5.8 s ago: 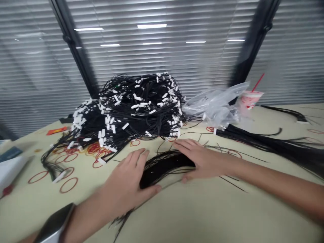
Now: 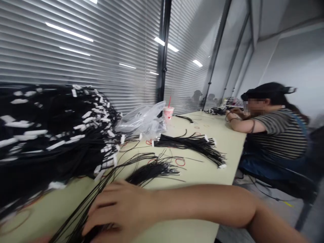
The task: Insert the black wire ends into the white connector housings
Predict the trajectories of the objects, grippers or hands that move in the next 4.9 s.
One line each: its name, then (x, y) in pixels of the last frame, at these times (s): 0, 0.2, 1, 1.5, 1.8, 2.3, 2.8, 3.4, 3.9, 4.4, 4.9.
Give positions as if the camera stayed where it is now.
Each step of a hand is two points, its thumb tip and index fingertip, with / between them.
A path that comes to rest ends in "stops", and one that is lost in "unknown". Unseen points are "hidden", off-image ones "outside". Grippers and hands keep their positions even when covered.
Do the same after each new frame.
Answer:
right hand: (91, 242)/(88, 230) outside (76, 220)/(68, 233) (76, 217)/(76, 226) (71, 223)/(75, 232) (71, 227)/(76, 237) (74, 227)/(78, 237) (68, 230)/(74, 241) (69, 230)/(71, 242) (68, 233)/outside (73, 222)/(58, 235)

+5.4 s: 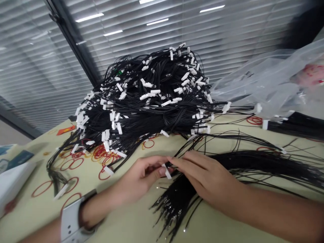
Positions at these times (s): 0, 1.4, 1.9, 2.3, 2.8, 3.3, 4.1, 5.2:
white connector housing with attached black wires: (167, 171) (167, 171) (159, 165) (161, 166) (164, 170) (163, 170) (167, 175) (168, 172)
left hand: (169, 169)/(175, 172) (169, 167)/(172, 159) (162, 165)/(166, 156) (165, 165)/(168, 156) (167, 171)/(173, 160) (167, 172)/(173, 161) (168, 177)/(175, 165) (172, 173)/(176, 161)
right hand: (185, 170)/(167, 161) (180, 185)/(173, 182) (192, 169)/(186, 178) (181, 165)/(181, 171) (183, 167)/(183, 174) (183, 170)/(180, 174) (186, 179)/(184, 184) (187, 171)/(172, 162)

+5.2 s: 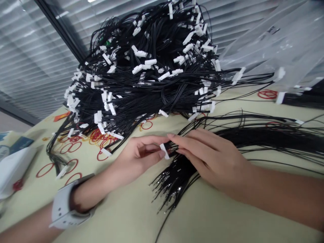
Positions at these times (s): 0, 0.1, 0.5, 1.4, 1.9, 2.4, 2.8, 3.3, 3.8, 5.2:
white connector housing with attached black wires: (165, 151) (165, 153) (166, 153) (169, 157) (168, 158) (166, 158) (169, 160) (161, 148) (161, 150) (165, 156)
left hand: (168, 152)/(173, 140) (169, 154)/(175, 142) (170, 156)/(176, 143) (173, 160)/(181, 160) (172, 159)/(176, 150) (169, 160)/(171, 150) (172, 162)/(177, 155) (166, 148)/(168, 138) (165, 151)/(168, 141) (169, 159)/(173, 147)
right hand: (185, 150)/(168, 141) (185, 151)/(169, 141) (184, 155)/(171, 143) (184, 157)/(170, 155) (186, 158)/(175, 160) (188, 158)/(189, 171) (187, 158)/(186, 174) (190, 153)/(183, 158) (180, 150)/(178, 155) (178, 154)/(178, 162)

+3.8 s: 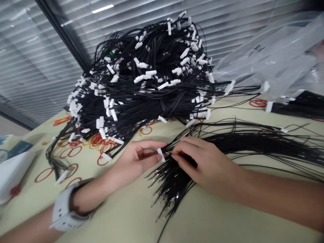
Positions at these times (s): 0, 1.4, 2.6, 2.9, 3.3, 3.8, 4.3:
white connector housing with attached black wires: (161, 155) (165, 161) (163, 160) (164, 162) (167, 167) (159, 151) (157, 150)
left hand: (164, 156)/(167, 146) (168, 163)/(172, 152) (167, 163)/(173, 151) (168, 164)/(174, 154) (169, 167)/(178, 160) (161, 156)/(165, 143) (162, 150)/(164, 142)
right hand: (178, 155)/(176, 160) (177, 159)/(176, 167) (180, 159)/(175, 165) (184, 161)/(176, 168) (181, 164)/(177, 172) (195, 165)/(190, 173) (179, 152)/(179, 159)

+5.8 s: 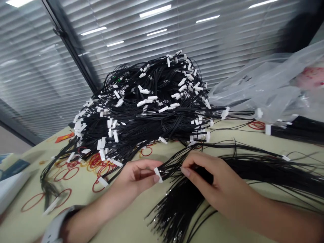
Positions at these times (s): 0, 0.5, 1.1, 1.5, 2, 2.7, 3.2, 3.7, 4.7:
white connector housing with attached black wires: (158, 175) (159, 177) (159, 178) (160, 179) (160, 180) (160, 177) (161, 179) (165, 187) (158, 172)
left hand: (163, 176)/(164, 165) (164, 178)/(166, 168) (164, 181)/(166, 169) (163, 181)/(166, 168) (164, 182)/(167, 170) (164, 178)/(166, 166) (165, 181)/(168, 169) (170, 193)/(174, 178) (161, 176)/(161, 176)
right hand: (185, 169)/(186, 178) (190, 176)/(189, 186) (188, 177)/(187, 188) (189, 179)/(189, 189) (188, 181)/(190, 192) (193, 172)/(189, 177) (187, 180)/(185, 186) (185, 182)/(185, 190) (190, 221)/(190, 227)

